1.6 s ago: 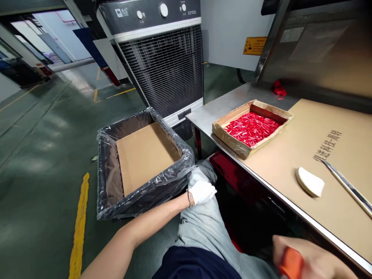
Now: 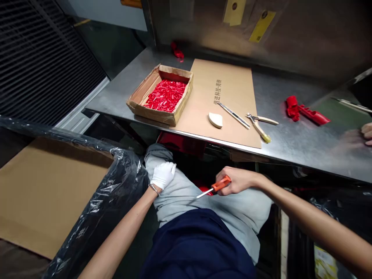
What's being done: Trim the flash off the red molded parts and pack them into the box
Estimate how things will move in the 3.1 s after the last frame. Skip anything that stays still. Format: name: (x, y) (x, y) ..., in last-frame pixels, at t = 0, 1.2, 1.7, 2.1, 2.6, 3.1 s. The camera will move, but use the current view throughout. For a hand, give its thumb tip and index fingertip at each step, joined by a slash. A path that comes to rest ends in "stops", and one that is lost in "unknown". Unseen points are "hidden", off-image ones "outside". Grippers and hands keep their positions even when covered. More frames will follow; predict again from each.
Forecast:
orange-handled scraper: (217, 187) (248, 166) stops
red molded part: (314, 116) (327, 103) (338, 94) (264, 132) (211, 142) (195, 163)
cream-handled cutters: (259, 125) (259, 125) (259, 125) (259, 125) (261, 120) (230, 168)
right hand: (225, 194)/(228, 191) (318, 113)/(321, 113) (327, 88)/(325, 91) (277, 120)/(259, 120) (262, 123)/(266, 115) (238, 177)/(228, 154)

